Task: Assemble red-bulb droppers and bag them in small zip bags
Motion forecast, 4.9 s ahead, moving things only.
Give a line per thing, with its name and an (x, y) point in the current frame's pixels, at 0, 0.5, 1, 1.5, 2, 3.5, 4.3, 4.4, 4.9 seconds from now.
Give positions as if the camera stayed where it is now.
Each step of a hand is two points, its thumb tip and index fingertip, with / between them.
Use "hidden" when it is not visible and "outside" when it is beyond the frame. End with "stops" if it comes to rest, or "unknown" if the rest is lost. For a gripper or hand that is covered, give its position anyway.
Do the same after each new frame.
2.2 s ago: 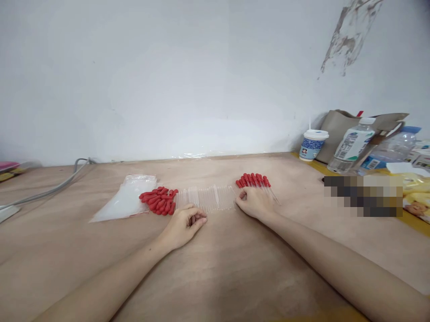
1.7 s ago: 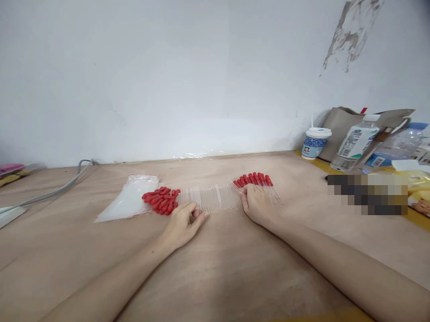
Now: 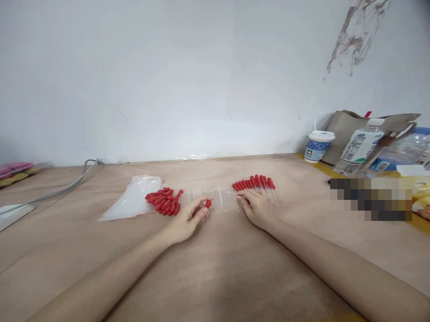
red rubber bulb: (208, 204) (205, 211) (209, 211) (211, 217) (208, 216) hidden hidden hidden hidden
clear dropper tube: (232, 194) (225, 207) (222, 210) (221, 216) (223, 213) hidden hidden hidden hidden
left hand: (207, 210)/(211, 201) (209, 214)/(204, 212) (213, 215)/(208, 209) (214, 221)/(216, 219) (215, 220)/(216, 214) (210, 220)/(211, 217) (210, 221)/(212, 221) (208, 218)/(209, 220) (181, 190)/(177, 191)
right hand: (241, 197)/(237, 197) (234, 210)/(228, 208) (230, 215)/(224, 212) (228, 215)/(223, 218) (232, 215)/(230, 214) (251, 187)/(256, 197) (242, 200)/(245, 203) (242, 200)/(245, 203) (241, 197)/(237, 195)

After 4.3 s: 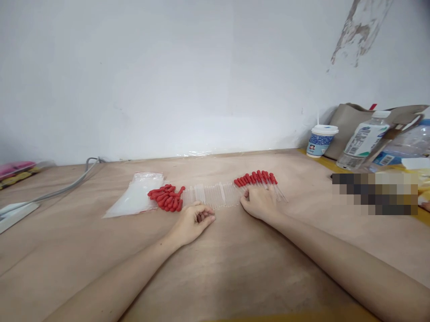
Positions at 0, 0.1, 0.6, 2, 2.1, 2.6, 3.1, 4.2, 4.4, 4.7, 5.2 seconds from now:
red rubber bulb: hidden hidden hidden (209, 204) (210, 205) (211, 208) (212, 213) (209, 218) (210, 217) (218, 213) (260, 176)
clear dropper tube: hidden hidden (237, 187) (224, 203) (223, 205) (222, 209) (225, 212) (222, 217) (222, 217) (239, 228) hidden
left hand: (213, 217)/(215, 217) (211, 214)/(212, 216) (183, 186)/(179, 188) (211, 206)/(211, 201) (212, 206)/(213, 202) (215, 211)/(216, 212) (217, 216)/(220, 212) (218, 221)/(220, 219) (217, 219)/(220, 216) (213, 218)/(214, 207) (213, 220)/(214, 220)
right hand: (245, 196)/(247, 199) (245, 196)/(248, 199) (243, 192)/(239, 191) (232, 209)/(230, 209) (232, 210)/(229, 210) (231, 211)/(227, 213) (234, 213)/(229, 213) (226, 216)/(231, 226) (224, 215)/(226, 224) (232, 220)/(237, 228) (255, 182)/(260, 190)

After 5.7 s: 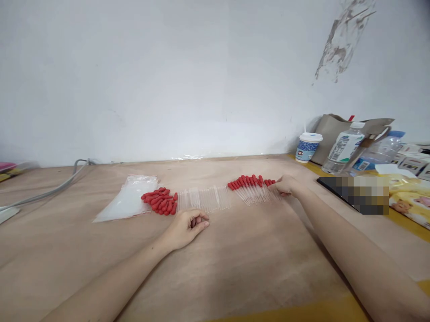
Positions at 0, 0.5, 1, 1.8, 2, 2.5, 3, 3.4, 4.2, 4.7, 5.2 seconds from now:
red rubber bulb: hidden hidden hidden hidden hidden hidden hidden (194, 197) (204, 213) (207, 216) (206, 221)
clear dropper tube: hidden hidden hidden hidden (228, 192) (231, 183) (232, 193) (226, 198) (219, 209) (218, 216) (218, 220)
left hand: (207, 222)/(208, 222) (207, 223)/(209, 223) (208, 223)/(209, 222) (207, 222)/(208, 223) (205, 216)/(203, 218) (169, 190)/(162, 192) (172, 187)/(166, 187) (201, 201)/(200, 192) (208, 216)/(212, 213) (210, 219)/(214, 218) (213, 223)/(216, 222)
right hand: (270, 187)/(276, 190) (263, 184)/(267, 185) (263, 179)/(265, 181) (231, 191)/(234, 194) (229, 195)/(233, 199) (233, 189)/(236, 193) (240, 198)/(235, 199) (233, 202)/(228, 199) (226, 213)/(222, 213) (225, 217)/(219, 219) (225, 219)/(220, 219)

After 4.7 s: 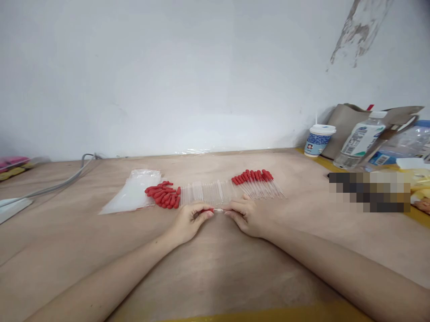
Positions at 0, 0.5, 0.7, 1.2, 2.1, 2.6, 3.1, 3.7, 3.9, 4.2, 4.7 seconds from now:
red rubber bulb: (210, 210) (209, 215) (207, 211) (207, 215) (239, 170) (243, 176) hidden hidden hidden hidden hidden
clear dropper tube: (220, 210) (221, 214) (222, 210) (221, 214) (247, 184) hidden hidden hidden hidden hidden hidden
clear dropper tube: hidden hidden hidden hidden hidden hidden (232, 188) (226, 202) (226, 202) (227, 201) (221, 205)
left hand: (213, 213)/(217, 213) (215, 217)/(219, 217) (214, 215)/(215, 211) (215, 217)/(215, 213) (209, 213)/(212, 201) (209, 213)/(214, 207) (198, 201)/(197, 202) (185, 189)/(176, 191) (185, 188)/(174, 193) (180, 184)/(174, 188) (210, 212)/(209, 210)
right hand: (228, 212)/(222, 214) (228, 214)/(223, 214) (229, 212)/(227, 210) (228, 213)/(225, 216) (246, 182)/(248, 190) (244, 182)/(249, 190) (235, 188)/(237, 190) (233, 201)/(234, 205) (233, 202)/(235, 206) (234, 202)/(235, 206) (231, 207)/(228, 208)

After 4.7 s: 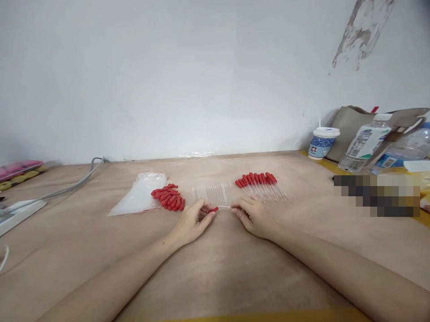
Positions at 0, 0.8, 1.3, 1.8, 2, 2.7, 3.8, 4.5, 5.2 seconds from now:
red rubber bulb: (212, 210) (211, 213) (211, 212) (211, 214) (211, 214) (212, 214) (270, 177) hidden hidden
clear dropper tube: (226, 207) (225, 213) (224, 212) (224, 213) (223, 215) (223, 216) (275, 188) hidden hidden
left hand: (214, 214)/(214, 212) (215, 215)/(215, 216) (217, 216)/(216, 213) (219, 220)/(217, 216) (220, 220)/(218, 216) (219, 217)/(218, 213) (217, 217)/(217, 217) (217, 217)/(217, 217) (178, 182)/(173, 181)
right hand: (235, 209)/(232, 210) (231, 214)/(228, 217) (230, 213)/(227, 214) (229, 213)/(227, 216) (229, 214)/(226, 217) (230, 216)/(228, 223) (270, 180)/(271, 181) (242, 194)/(245, 197) (250, 197)/(250, 200)

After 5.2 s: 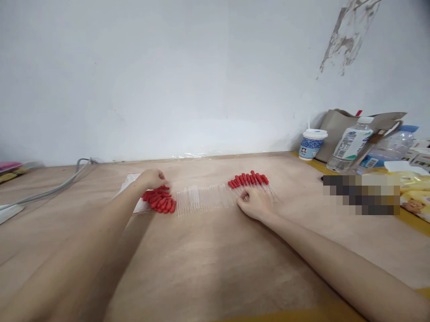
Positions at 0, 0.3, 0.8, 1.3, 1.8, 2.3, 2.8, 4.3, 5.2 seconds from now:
red rubber bulb: hidden hidden (178, 171) (205, 207) (207, 207) (208, 215) (205, 214) (206, 218) (257, 177)
clear dropper tube: hidden hidden (234, 191) (220, 203) (219, 206) (219, 212) (219, 211) (217, 216) hidden
left hand: (169, 184)/(164, 182) (167, 188)/(163, 187) (181, 176)/(180, 176) (209, 211)/(209, 210) (209, 211)/(210, 216) (210, 217)/(212, 223) (211, 217)/(211, 217) (211, 221)/(215, 218) (210, 222)/(214, 220)
right hand: (242, 198)/(242, 201) (238, 197)/(240, 200) (239, 194)/(240, 198) (228, 205)/(223, 206) (226, 209)/(221, 210) (226, 211)/(222, 214) (227, 210)/(223, 213) (221, 214)/(225, 224) (253, 180)/(259, 189)

